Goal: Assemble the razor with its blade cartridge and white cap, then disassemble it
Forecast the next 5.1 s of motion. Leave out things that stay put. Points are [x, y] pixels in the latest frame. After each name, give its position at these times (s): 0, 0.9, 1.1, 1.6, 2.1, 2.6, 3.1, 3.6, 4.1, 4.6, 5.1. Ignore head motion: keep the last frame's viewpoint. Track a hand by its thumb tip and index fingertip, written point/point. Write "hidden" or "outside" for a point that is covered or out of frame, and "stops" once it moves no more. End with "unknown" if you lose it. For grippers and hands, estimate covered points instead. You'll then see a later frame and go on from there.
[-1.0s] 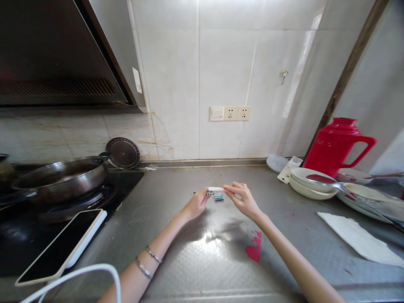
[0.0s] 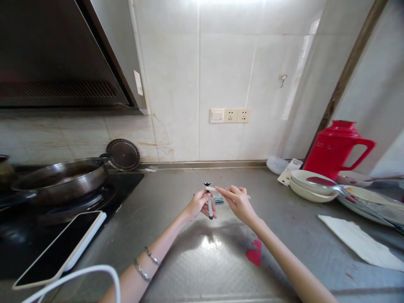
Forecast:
white toothbrush: [226, 192] [224, 189] [225, 186] [223, 190] [223, 190] [216, 193] [216, 197] [213, 206] [213, 209] [216, 203] [213, 211]
right hand: [224, 193]/[217, 186] [223, 191]/[216, 184] [222, 189]/[215, 183] [220, 192]/[214, 185] [220, 193]/[214, 185] [216, 193]/[214, 182] [214, 198]/[211, 195] [212, 200]/[211, 209] [212, 202]/[210, 210] [215, 199]/[214, 208] [213, 204]/[210, 212]

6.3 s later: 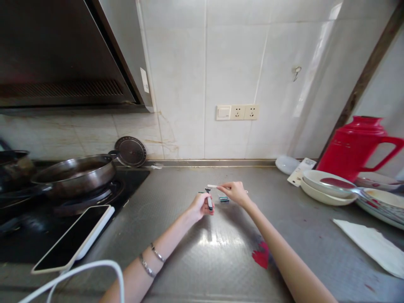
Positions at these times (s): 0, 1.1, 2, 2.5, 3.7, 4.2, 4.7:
black and silver razor handle: [209, 200] [210, 201] [211, 203] [212, 203] [208, 190] [207, 190] [204, 189]
right hand: [218, 187]/[221, 194] [217, 187]/[220, 193] [221, 188]/[224, 193] [220, 187]/[223, 193] [226, 190]/[220, 187] [226, 192]/[220, 189] [222, 193]/[216, 191]

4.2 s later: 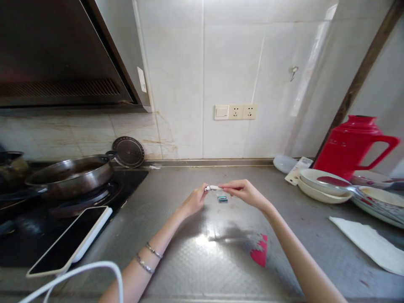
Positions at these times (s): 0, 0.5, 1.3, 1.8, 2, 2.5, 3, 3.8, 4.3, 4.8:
black and silver razor handle: [206, 190] [203, 189] [198, 187] [196, 186] [196, 186] [197, 187] [199, 190] [202, 192] [201, 187] [201, 180]
white toothbrush: [224, 189] [223, 190] [227, 183] [212, 207] [211, 210] stops
green and black blade cartridge: [222, 198] [222, 198] [222, 198] [222, 198] [222, 198] [222, 198] [222, 198] [222, 198] [220, 192] [214, 179]
left hand: [209, 193]/[212, 193] [209, 195]/[213, 195] [200, 182]/[199, 183] [197, 180]/[196, 181] [197, 180]/[196, 181] [199, 182]/[198, 182] [202, 184]/[201, 186] [204, 187]/[204, 189] [205, 183]/[205, 185] [209, 179]/[208, 181]
right hand: [225, 191]/[219, 189] [221, 193]/[215, 190] [224, 180]/[221, 179] [215, 198]/[215, 202] [213, 202]/[213, 203] [211, 201]/[215, 204] [225, 194]/[222, 195] [224, 197]/[221, 198] [222, 192]/[220, 193] [216, 180]/[214, 181]

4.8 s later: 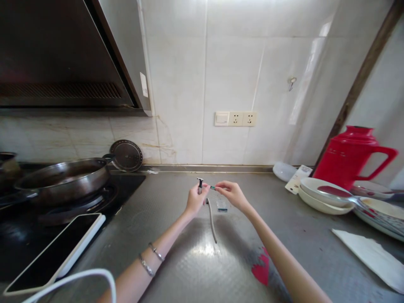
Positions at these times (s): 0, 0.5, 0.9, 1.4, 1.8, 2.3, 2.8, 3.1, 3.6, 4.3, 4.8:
black and silver razor handle: [200, 188] [200, 188] [199, 188] [200, 190] [199, 193] [206, 203] [211, 207] stops
left hand: [209, 187]/[208, 188] [208, 186]/[207, 189] [208, 187]/[207, 190] [208, 187]/[207, 191] [205, 187]/[206, 192] [210, 200]/[209, 201] [216, 209]/[209, 209] stops

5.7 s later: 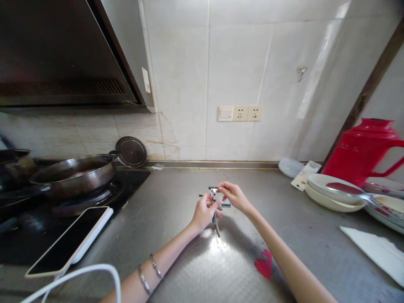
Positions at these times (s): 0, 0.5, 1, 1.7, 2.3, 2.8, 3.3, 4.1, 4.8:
black and silver razor handle: [214, 203] [201, 193] [203, 196] [212, 200] [210, 201] [203, 205] [203, 207] stops
green and black blade cartridge: [213, 188] [197, 179] [196, 182] [208, 184] [206, 189] [201, 195] [201, 195] hidden hidden
green and black blade cartridge: [201, 195] [201, 195] [201, 195] [201, 195] [203, 196] [189, 184] [199, 184] [222, 195] [226, 200]
left hand: [221, 200]/[213, 202] [207, 188]/[201, 191] [207, 189]/[201, 192] [197, 192]/[198, 195] [201, 195]/[200, 197] [188, 186]/[189, 187] [198, 185]/[199, 186] [219, 197]/[219, 197] [209, 192]/[210, 187]
right hand: [219, 188]/[217, 191] [211, 196]/[213, 201] [206, 205]/[207, 202] [214, 204]/[219, 213] [212, 207]/[217, 216] [203, 210]/[205, 211] [203, 209]/[205, 210] [226, 197]/[224, 196] [231, 201]/[231, 202]

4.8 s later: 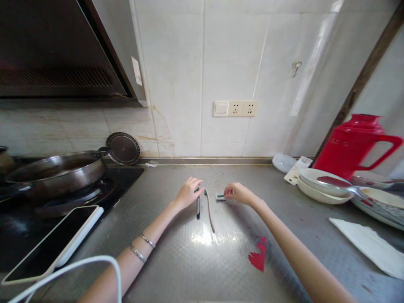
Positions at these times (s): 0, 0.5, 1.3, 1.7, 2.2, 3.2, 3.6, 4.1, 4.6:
black and silver razor handle: [198, 205] [198, 205] [198, 205] [200, 204] [218, 198] [259, 203] stops
white toothbrush: [209, 210] [209, 210] [209, 210] [209, 210] [211, 219] [213, 215] [219, 210] [247, 210] [280, 204]
green and black blade cartridge: hidden hidden [196, 193] [199, 193] [215, 185] [252, 190] [253, 191] stops
left hand: [203, 188]/[204, 183] [202, 189]/[203, 185] [203, 213]/[196, 211] [200, 211]/[197, 214] [213, 209]/[211, 213] [213, 215]/[208, 214] [215, 210]/[212, 213] [239, 211]/[235, 214] [226, 202]/[224, 196]
right hand: [226, 197]/[225, 197] [225, 198]/[223, 198] [226, 200]/[224, 203] [217, 204]/[213, 205] [213, 201]/[218, 212] [258, 202]/[263, 208] [256, 196]/[259, 203] [237, 200]/[241, 209] [270, 196]/[274, 204]

